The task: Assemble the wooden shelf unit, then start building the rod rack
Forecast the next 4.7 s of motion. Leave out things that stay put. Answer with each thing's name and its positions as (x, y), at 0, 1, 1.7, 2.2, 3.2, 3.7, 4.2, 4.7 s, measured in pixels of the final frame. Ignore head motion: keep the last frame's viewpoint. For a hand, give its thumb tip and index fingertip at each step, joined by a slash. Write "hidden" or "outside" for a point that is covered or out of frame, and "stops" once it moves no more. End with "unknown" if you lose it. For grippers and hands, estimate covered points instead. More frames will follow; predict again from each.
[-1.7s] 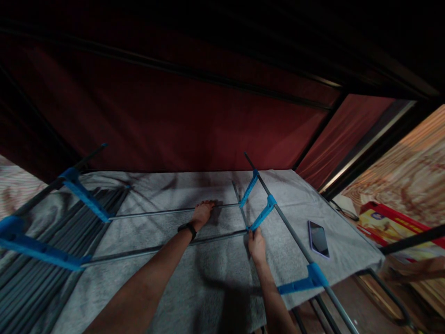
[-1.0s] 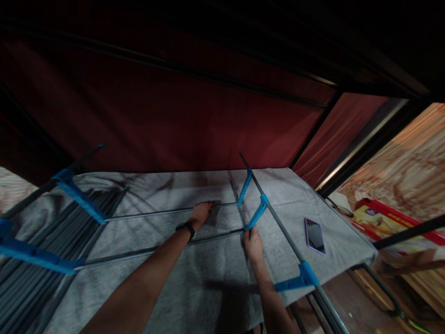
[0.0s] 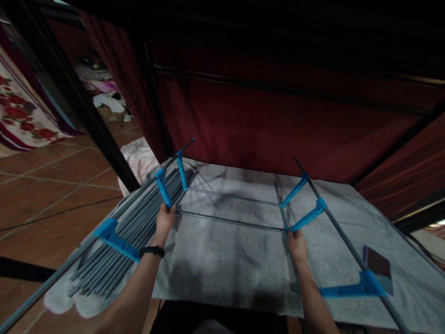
metal rod rack frame with blue connectors: (228, 221) (232, 235) (233, 236) (235, 235) (238, 237) (234, 237) stops
left hand: (173, 207)/(172, 206) (174, 225)/(168, 230) (173, 225)/(168, 231) (174, 225)/(168, 232) (188, 203)/(183, 197) (188, 198)/(186, 199) unknown
right hand: (292, 233)/(290, 230) (301, 249)/(298, 246) unknown

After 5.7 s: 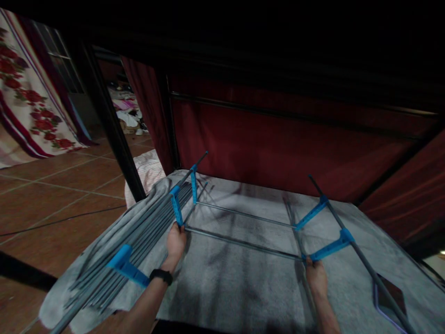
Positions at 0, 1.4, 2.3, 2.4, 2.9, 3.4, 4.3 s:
right hand: (308, 259)/(307, 262) (304, 256)/(302, 254) (303, 258)/(302, 252) (302, 259)/(302, 251) (300, 258)/(302, 253) (301, 260)/(302, 255) (300, 260)/(301, 257)

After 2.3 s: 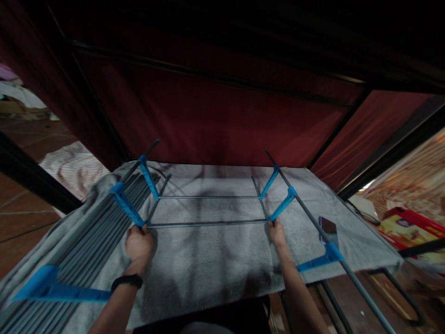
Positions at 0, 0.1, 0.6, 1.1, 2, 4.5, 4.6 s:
single gray metal rod: hidden hidden hidden hidden hidden (107, 117) (146, 119)
left hand: (146, 227)/(144, 228) (146, 227)/(143, 228) (146, 227)/(143, 227) (146, 227)/(144, 227) (144, 229)/(144, 228) (109, 114)/(106, 135) (140, 122)/(135, 132)
right hand: (270, 223)/(270, 219) (270, 225)/(270, 218) (269, 224)/(270, 219) (269, 225)/(270, 220) (269, 226)/(269, 223) (250, 246)/(247, 238) (250, 246)/(247, 238)

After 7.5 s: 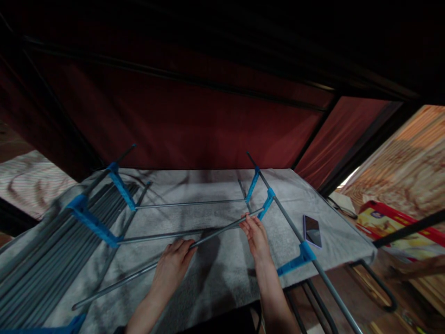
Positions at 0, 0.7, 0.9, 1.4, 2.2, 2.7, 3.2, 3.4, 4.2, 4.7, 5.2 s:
metal rod rack frame with blue connectors: (195, 232) (195, 232) (195, 232) (195, 232) (197, 234) (196, 241) (191, 281) stops
single gray metal rod: (182, 250) (181, 244) (170, 244) (180, 228) (134, 232) (108, 249) (87, 301) (81, 308) (168, 265) (172, 270) (183, 260)
left hand: (194, 248)/(195, 244) (181, 246)/(182, 243) (171, 246)/(174, 242) (174, 234)/(177, 232) (121, 245)/(123, 239) (108, 258)/(112, 245) (81, 311)/(82, 294) (75, 321)/(76, 303) (180, 256)/(184, 251) (179, 268)/(185, 260) (167, 274)/(185, 255)
right hand: (247, 217)/(249, 218) (242, 200)/(243, 199) (237, 217)/(238, 215) (256, 231)/(263, 224) (254, 222)/(256, 223) (257, 226)/(258, 229) (268, 257)/(268, 257) (267, 258)/(268, 256) unknown

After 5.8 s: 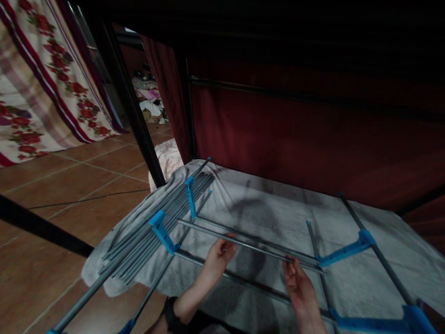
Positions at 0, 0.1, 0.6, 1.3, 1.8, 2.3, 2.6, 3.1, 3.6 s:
single gray metal rod: (243, 244) (242, 242) (241, 227) (280, 215) (297, 240) (278, 245) (259, 240) (242, 240) (243, 241)
left hand: (237, 245)/(236, 241) (239, 242)/(238, 237) (241, 226)/(244, 221) (274, 224)/(280, 212) (287, 247)/(302, 234) (269, 249)/(286, 242) (266, 249)/(277, 243) (251, 244)/(265, 238) (243, 244)/(250, 240)
right hand: (294, 261)/(294, 261) (292, 261)/(292, 260) (281, 256)/(276, 256) (283, 261)/(280, 257) (290, 259)/(286, 255) (289, 263)/(287, 258) (296, 262)/(293, 259) (291, 245)/(290, 243) (296, 238)/(296, 240)

